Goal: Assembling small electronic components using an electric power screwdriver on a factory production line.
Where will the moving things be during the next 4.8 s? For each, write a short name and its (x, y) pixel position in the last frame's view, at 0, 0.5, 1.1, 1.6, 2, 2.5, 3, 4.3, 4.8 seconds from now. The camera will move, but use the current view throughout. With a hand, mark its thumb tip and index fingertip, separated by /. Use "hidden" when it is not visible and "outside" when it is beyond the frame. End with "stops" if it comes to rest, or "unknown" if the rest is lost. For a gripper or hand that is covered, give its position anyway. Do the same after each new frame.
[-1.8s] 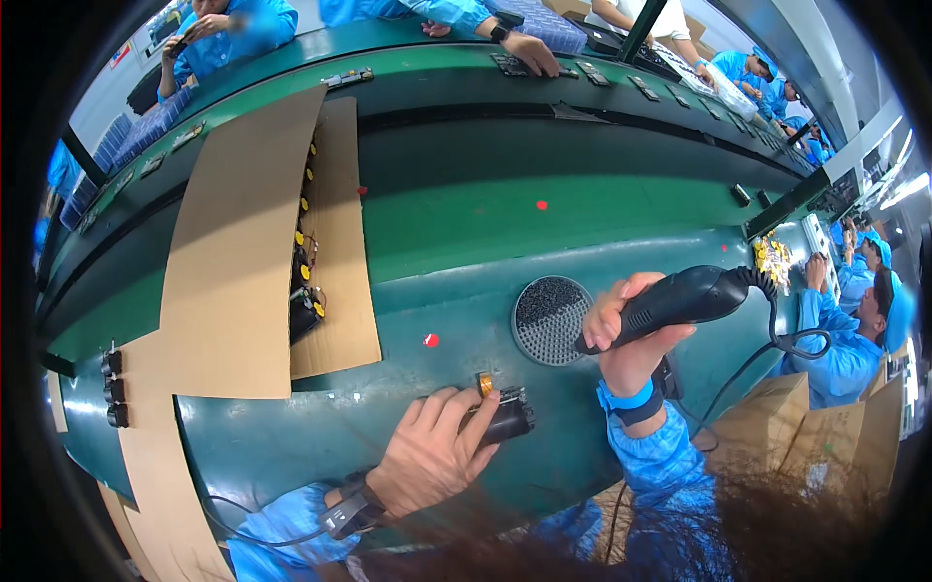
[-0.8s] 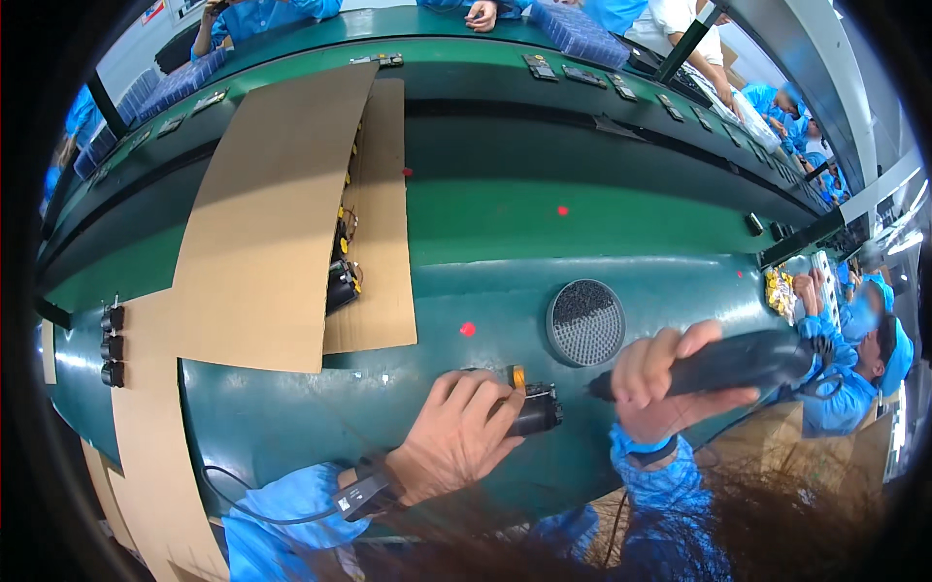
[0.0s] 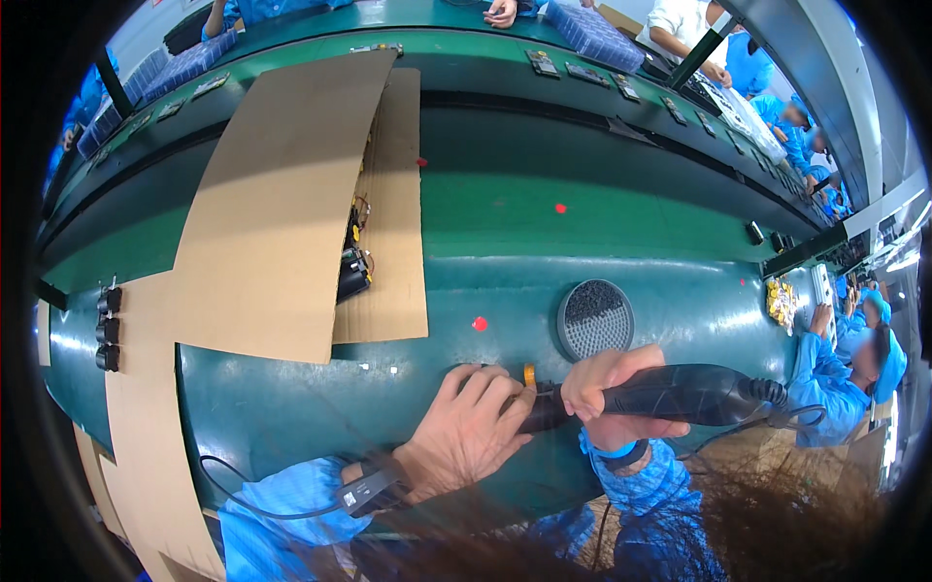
black electric screwdriver: (673, 396) (656, 406) (713, 315) (703, 314) (725, 334) (663, 399) (646, 404) (711, 311) (727, 303)
black printer module with orange ribbon: (536, 410) (531, 410) (530, 407) (532, 408) (534, 409) (528, 413) (527, 412) (396, 406) (140, 365)
left hand: (522, 440)/(530, 393) (518, 439)/(527, 393) (517, 440)/(529, 393) (518, 439)/(529, 392) (519, 439)/(528, 387) (520, 438)/(523, 385) (521, 437)/(524, 385) (415, 448)/(425, 401) (165, 392)/(124, 347)
right hand: (697, 444)/(618, 372) (674, 451)/(599, 387) (743, 341)/(690, 294) (728, 338)/(674, 299) (766, 361)/(709, 308) (703, 443)/(619, 379) (677, 450)/(596, 383) (732, 317)/(702, 290) (717, 308)/(694, 289)

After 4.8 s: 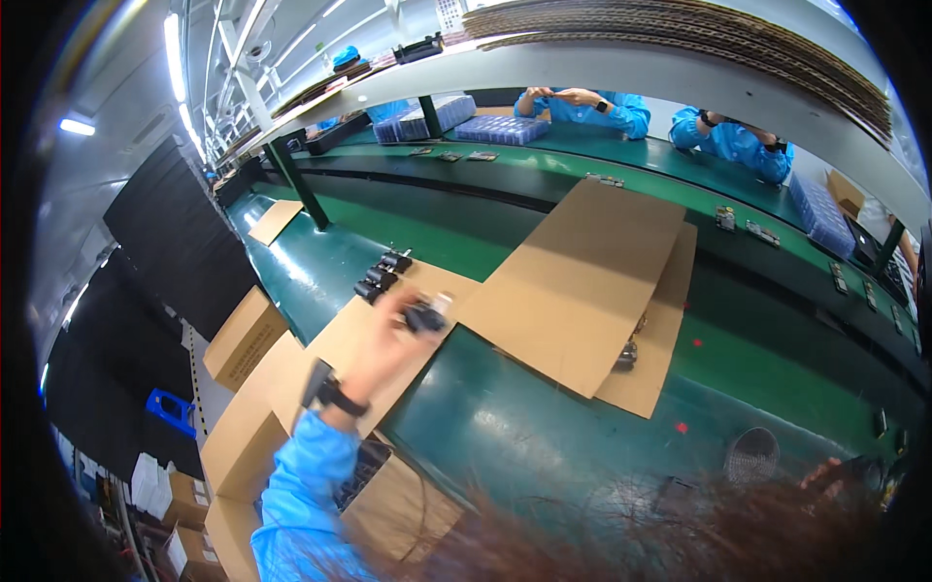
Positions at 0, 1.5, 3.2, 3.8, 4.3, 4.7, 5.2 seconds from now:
black electric screwdriver: (848, 477) (830, 481) (828, 471) (823, 476) (790, 491) (784, 492) (775, 494)
black printer module with orange ribbon: (424, 316) (362, 305) stops
left hand: (432, 346)/(418, 296) (615, 374)/(618, 363) (656, 521)/(695, 490) (662, 520)/(696, 488) stops
right hand: (839, 480)/(830, 461) (833, 481)/(821, 462) (834, 493)/(815, 454) (831, 501)/(815, 455) (800, 525)/(770, 476) (791, 525)/(766, 473) (771, 525)/(748, 477)

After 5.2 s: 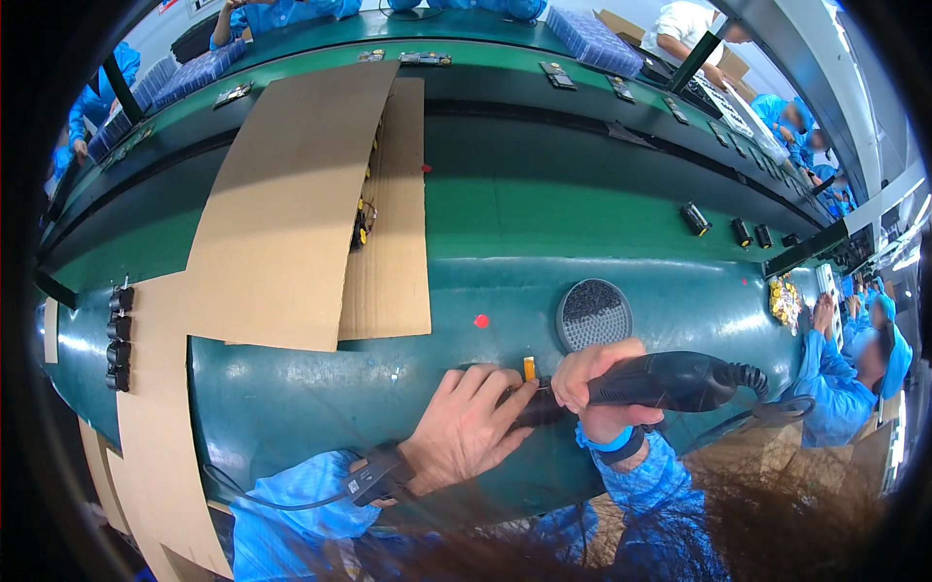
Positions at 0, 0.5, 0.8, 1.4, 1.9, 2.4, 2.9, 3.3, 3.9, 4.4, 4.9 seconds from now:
black electric screwdriver: (650, 383) (691, 360) (713, 340) (694, 335) (716, 364) (645, 393) (631, 404) (633, 396) (726, 357) (733, 368) (736, 370)
black printer module with orange ribbon: (532, 404) (533, 404) (534, 405) (534, 404) (534, 405) (521, 407) (517, 407) (520, 410) (540, 419) (504, 446) (392, 450)
left hand: (521, 432)/(533, 386) (520, 431)/(529, 386) (520, 433)/(529, 388) (517, 435)/(528, 387) (521, 431)/(521, 377) (521, 432)/(522, 376) (522, 431)/(521, 375) (520, 434)/(519, 378) (522, 447)/(523, 392) (492, 479)/(479, 417) (409, 471)/(407, 428)
right hand: (665, 427)/(598, 367) (728, 400)/(664, 334) (745, 371)/(696, 319) (721, 364)/(666, 317) (751, 399)/(694, 335) (676, 446)/(598, 372) (641, 457)/(569, 385) (647, 451)/(568, 386) (759, 378)/(716, 341) (770, 387)/(728, 348) (768, 391)/(724, 350)

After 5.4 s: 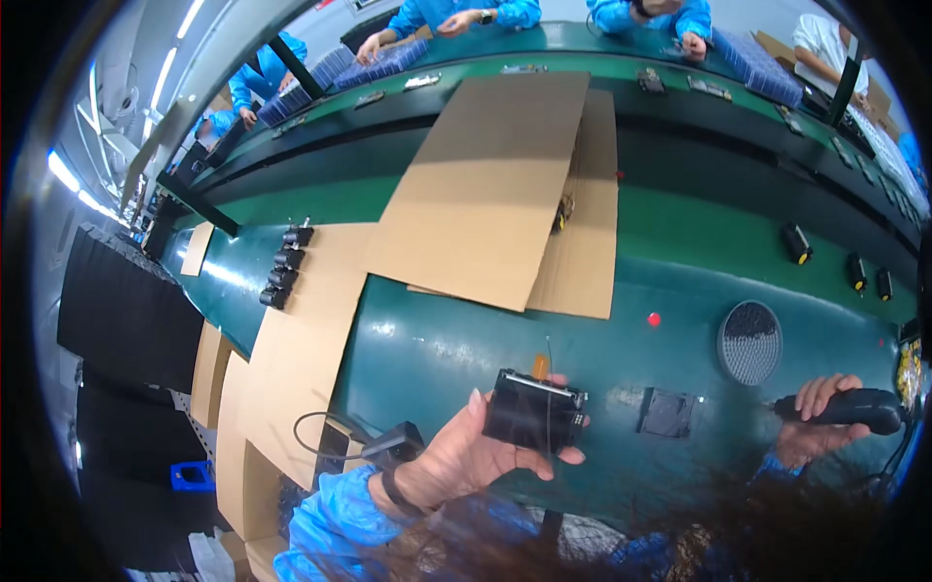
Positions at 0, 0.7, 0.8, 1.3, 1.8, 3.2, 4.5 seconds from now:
black electric screwdriver: (842, 407) (844, 404) (842, 403) (843, 401) hidden (827, 370) (840, 371)
black printer module with orange ribbon: (534, 412) (544, 419) (542, 414) (482, 357) (261, 337) (268, 316) (268, 316)
black printer module with orange ribbon: (795, 243) (795, 243) (795, 243) (795, 243) (795, 243) (795, 243) (658, 403)
left hand: (468, 378)/(563, 383) (475, 379)/(574, 394) (472, 374)/(572, 388) (439, 345)/(487, 329) (269, 348)/(249, 327) (684, 246)/(713, 213) (629, 432)/(663, 388)
right hand: (866, 434)/(841, 384) (866, 427)/(839, 381) (866, 425)/(839, 379) (863, 424)/(838, 377) (862, 408)/(840, 366) (824, 391)/(809, 348) (862, 405)/(824, 344)

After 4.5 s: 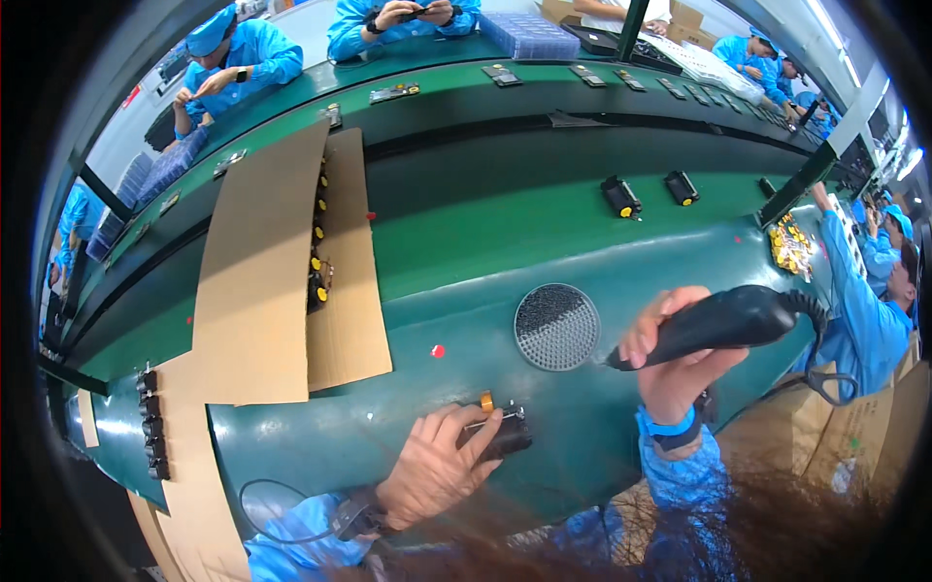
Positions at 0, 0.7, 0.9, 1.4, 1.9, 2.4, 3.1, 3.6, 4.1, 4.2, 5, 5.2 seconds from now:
black electric screwdriver: (705, 326) (670, 308) (660, 303) (689, 315) (633, 394) (610, 398) (686, 314) (664, 289) (691, 313) (675, 347) (583, 422) (571, 430)

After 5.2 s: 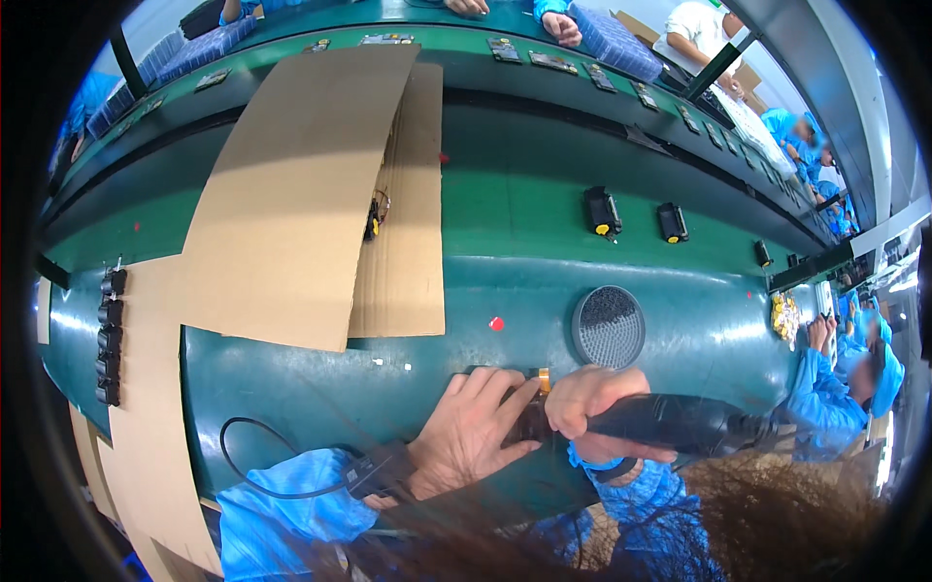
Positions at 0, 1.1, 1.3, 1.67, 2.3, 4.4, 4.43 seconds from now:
black electric screwdriver: (658, 422) (744, 364) (755, 351) (747, 352) (730, 355) (712, 348) (712, 349)
black printer module with orange ribbon: (532, 418) (416, 433) (374, 447) (118, 458) (110, 419) stops
black printer module with orange ribbon: (601, 211) (601, 211) (601, 211) (601, 211) (601, 211) (580, 389) (580, 389)
left hand: (531, 443)/(536, 386) (392, 479)/(431, 446) (353, 475)/(365, 426) (126, 456)/(98, 439) (130, 378)/(91, 350) (536, 425)/(549, 372) (536, 425)/(549, 372)
right hand: (679, 467)/(601, 405) (777, 371)/(748, 346) (765, 364)/(739, 337) (764, 359)/(740, 335) (762, 360)/(728, 329) (744, 379)/(680, 330) (744, 381)/(679, 332)

